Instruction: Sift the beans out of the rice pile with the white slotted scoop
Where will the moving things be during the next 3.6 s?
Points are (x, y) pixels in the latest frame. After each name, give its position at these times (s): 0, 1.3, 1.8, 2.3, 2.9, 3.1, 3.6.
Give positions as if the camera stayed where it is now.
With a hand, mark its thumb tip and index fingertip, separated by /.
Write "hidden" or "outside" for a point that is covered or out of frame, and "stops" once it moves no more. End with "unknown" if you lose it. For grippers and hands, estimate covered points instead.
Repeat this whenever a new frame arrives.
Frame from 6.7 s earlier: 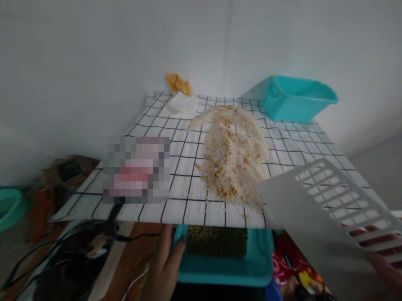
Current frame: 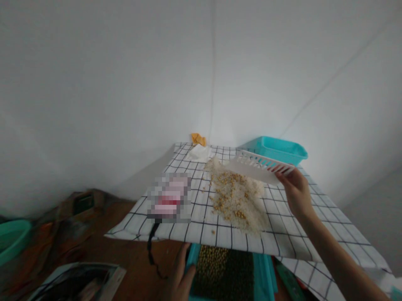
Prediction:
white slotted scoop: (259, 167) hidden (350, 253) (307, 248) (256, 241) (245, 235) (251, 244)
teal tray of beans: (230, 273) (239, 283) (250, 285) (240, 285) (212, 274) stops
left hand: (187, 261)/(190, 243) (200, 263)/(200, 239) (210, 263)/(210, 239) (201, 264)/(199, 243) (171, 261)/(174, 241) (171, 261)/(174, 240) (169, 264)/(171, 240)

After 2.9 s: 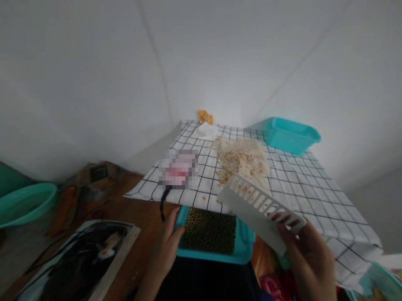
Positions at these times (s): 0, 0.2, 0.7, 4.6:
white slotted scoop: (259, 211) (249, 205) (254, 212) (279, 177)
right hand: (280, 227)/(275, 219) (267, 221)/(264, 212) (277, 223)/(269, 216) (299, 185)/(298, 181)

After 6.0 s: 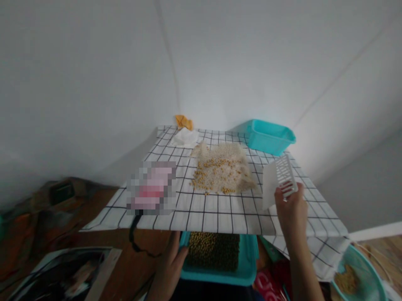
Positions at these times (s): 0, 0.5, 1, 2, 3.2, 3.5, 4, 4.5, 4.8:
white slotted scoop: (279, 180) (270, 174) (269, 187) (261, 188) (253, 194) (250, 197) (267, 224) (261, 182) (245, 183)
teal tray of beans: (219, 254) (218, 253) (218, 254) (219, 255) (218, 263) (219, 266) (219, 267) (219, 257) (218, 255)
left hand: (180, 243)/(180, 223) (179, 243)/(179, 224) (184, 244)/(182, 222) (180, 243)/(183, 226) (176, 251)/(176, 233) (174, 253)/(173, 235) (176, 258)/(177, 231) (180, 248)/(187, 224) (177, 249)/(187, 224)
right hand: (278, 189)/(284, 189) (271, 184)/(275, 182) (287, 196)/(289, 193) (279, 197)/(279, 192) (270, 201)/(271, 196) (268, 203)/(267, 202) (283, 228)/(281, 226) (280, 192)/(280, 190) (260, 188)/(261, 184)

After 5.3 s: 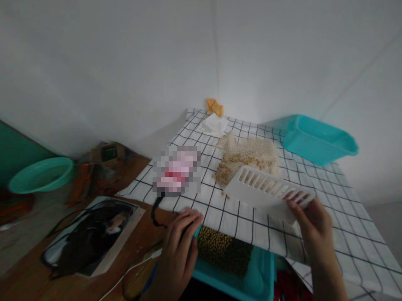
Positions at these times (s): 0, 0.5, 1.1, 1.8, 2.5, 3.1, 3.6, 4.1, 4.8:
white slotted scoop: (267, 191) (265, 212) (309, 227) (296, 225) (299, 224) (293, 212) (289, 210) (284, 208) (272, 200)
right hand: (287, 202)/(287, 196) (288, 220)/(289, 213) (337, 251)/(339, 250) (325, 250)/(325, 249) (329, 245)/(327, 240) (320, 233)/(318, 231) (315, 232)/(315, 230) (310, 228)/(309, 224) (297, 218)/(295, 214)

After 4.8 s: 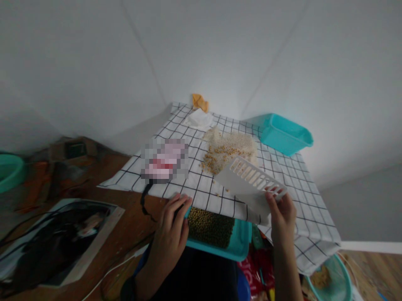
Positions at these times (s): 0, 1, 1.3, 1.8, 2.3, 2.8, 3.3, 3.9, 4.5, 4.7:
white slotted scoop: (249, 183) (263, 169) (264, 142) (251, 147) (250, 148) (250, 149) (258, 146) (272, 192) (253, 190) (250, 192)
pile of rice and beans: (229, 152) (230, 154) (232, 159) (231, 161) (232, 162) (233, 162) (234, 161) (233, 155) stops
right hand: (267, 194)/(266, 192) (282, 182)/(283, 182) (280, 146)/(279, 144) (265, 146)/(263, 143) (266, 146)/(263, 145) (265, 149)/(264, 147) (274, 151)/(273, 147) (290, 202)/(291, 202) (273, 196)/(272, 195) (270, 196)/(268, 195)

